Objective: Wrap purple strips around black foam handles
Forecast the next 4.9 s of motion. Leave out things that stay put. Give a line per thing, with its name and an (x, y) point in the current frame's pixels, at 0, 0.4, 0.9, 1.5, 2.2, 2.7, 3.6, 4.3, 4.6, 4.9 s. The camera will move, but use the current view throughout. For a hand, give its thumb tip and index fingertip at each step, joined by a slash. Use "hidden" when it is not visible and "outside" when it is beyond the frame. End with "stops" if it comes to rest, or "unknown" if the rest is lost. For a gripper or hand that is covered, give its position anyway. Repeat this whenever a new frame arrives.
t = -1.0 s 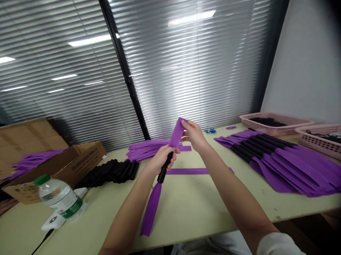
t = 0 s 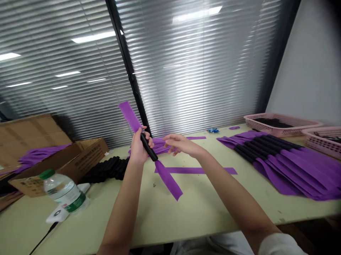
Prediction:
left hand: (143, 127)/(146, 128) (145, 128)/(148, 128) (144, 127)/(150, 129) (141, 126)/(145, 127) (128, 128)/(145, 128) (121, 129)/(138, 129) (118, 129)/(136, 129) (109, 136)/(132, 129) stops
right hand: (164, 141)/(162, 141) (159, 147)/(157, 148) (156, 151)/(157, 151) (153, 153)/(155, 153) (155, 148)/(154, 155) (153, 151)/(154, 156) (160, 141)/(157, 147) (175, 125)/(166, 136) (164, 138)/(162, 144) (157, 160)/(161, 163)

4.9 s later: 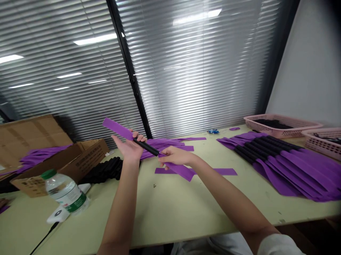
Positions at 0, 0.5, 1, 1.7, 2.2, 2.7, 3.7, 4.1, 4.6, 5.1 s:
left hand: (111, 136)/(131, 131) (107, 137)/(131, 132) (110, 135)/(130, 132) (117, 132)/(132, 133) (117, 132)/(129, 133) (114, 135)/(128, 134) (126, 130)/(133, 133) stops
right hand: (157, 161)/(161, 164) (159, 159)/(162, 159) (164, 143)/(164, 151) (159, 157)/(162, 156) (158, 155)/(164, 157) (162, 153)/(162, 150) (173, 135)/(170, 140) (160, 153)/(162, 158) (158, 152)/(158, 155) (159, 152)/(158, 153)

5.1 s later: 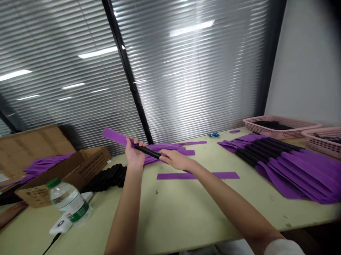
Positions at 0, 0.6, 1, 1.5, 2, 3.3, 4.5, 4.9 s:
black foam handle with purple strip threaded through: (148, 152) (167, 140) (247, 118) (262, 160) hidden hidden hidden hidden
flat purple strip: (198, 176) (198, 176) (198, 176) (198, 176) (198, 174) (202, 171) (203, 163) (214, 161)
black foam handle: hidden hidden hidden hidden hidden (139, 171) (166, 174) (179, 172)
left hand: (128, 137)/(132, 139) (129, 137)/(132, 134) (144, 137)/(144, 136) (167, 146)/(168, 148) (182, 172)/(176, 165) (142, 174)/(139, 168) (169, 173)/(169, 172) (189, 167)/(184, 168)
right hand: (160, 157)/(159, 159) (175, 143)/(173, 140) (251, 122)/(256, 117) (262, 159)/(267, 161) (198, 171)/(196, 171) (191, 181)/(188, 175) (197, 170)/(193, 167) (189, 176)/(185, 173)

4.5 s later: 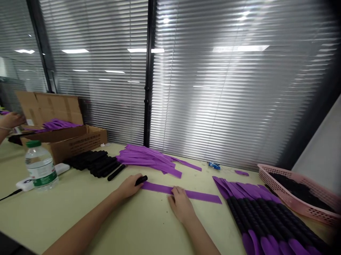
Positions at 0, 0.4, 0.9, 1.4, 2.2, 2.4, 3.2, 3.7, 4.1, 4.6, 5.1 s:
flat purple strip: (178, 191) (188, 197) (192, 203) (191, 206) (193, 208) stops
black foam handle: (139, 182) (148, 188) stops
left hand: (142, 183)/(142, 182) (159, 189)/(156, 186) (155, 189)/(159, 184) (156, 192)/(158, 186) stops
right hand: (171, 196)/(170, 190) (157, 198)/(154, 193) (163, 193)/(163, 191) (161, 195)/(161, 192) (161, 197)/(158, 189) (162, 195)/(158, 190) (164, 194)/(161, 186) (164, 193)/(162, 190) (162, 195)/(161, 194) (164, 194)/(161, 195) (164, 194)/(161, 198)

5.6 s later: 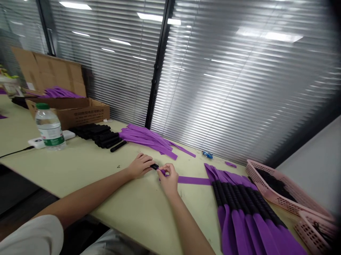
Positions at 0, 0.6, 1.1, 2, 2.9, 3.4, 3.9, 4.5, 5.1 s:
flat purple strip: (186, 180) (186, 181) (186, 180) (185, 182) (185, 187) (185, 187) (184, 187) (183, 186) (182, 183)
left hand: (152, 167)/(155, 164) (152, 170)/(156, 166) (151, 171)/(156, 168) (153, 173)/(158, 167) (152, 171)/(157, 166) (152, 171)/(156, 169) (152, 177)/(156, 169) (153, 175)/(155, 171) (150, 170)/(152, 167)
right hand: (160, 170)/(163, 168) (162, 172)/(161, 172) (158, 172)/(158, 168) (158, 171)/(155, 171) (159, 171)/(155, 166) (159, 171)/(154, 171) (157, 173)/(152, 173) (156, 175)/(153, 165) (153, 173)/(155, 166)

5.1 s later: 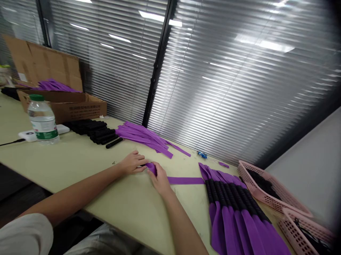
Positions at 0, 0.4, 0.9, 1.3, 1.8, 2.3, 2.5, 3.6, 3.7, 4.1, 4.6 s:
left hand: (146, 167)/(147, 164) (145, 167)/(147, 164) (145, 167)/(146, 164) (146, 171)/(146, 165) (146, 172)/(146, 166) (144, 167)/(147, 165) (143, 167)/(146, 167) (144, 162)/(139, 161) stops
right hand: (149, 170)/(150, 163) (148, 171)/(150, 167) (149, 171)/(150, 171) (148, 172)/(148, 172) (148, 172)/(147, 172) (147, 172)/(144, 169) (145, 174)/(143, 170) (147, 173)/(144, 169) (147, 173)/(145, 167) stops

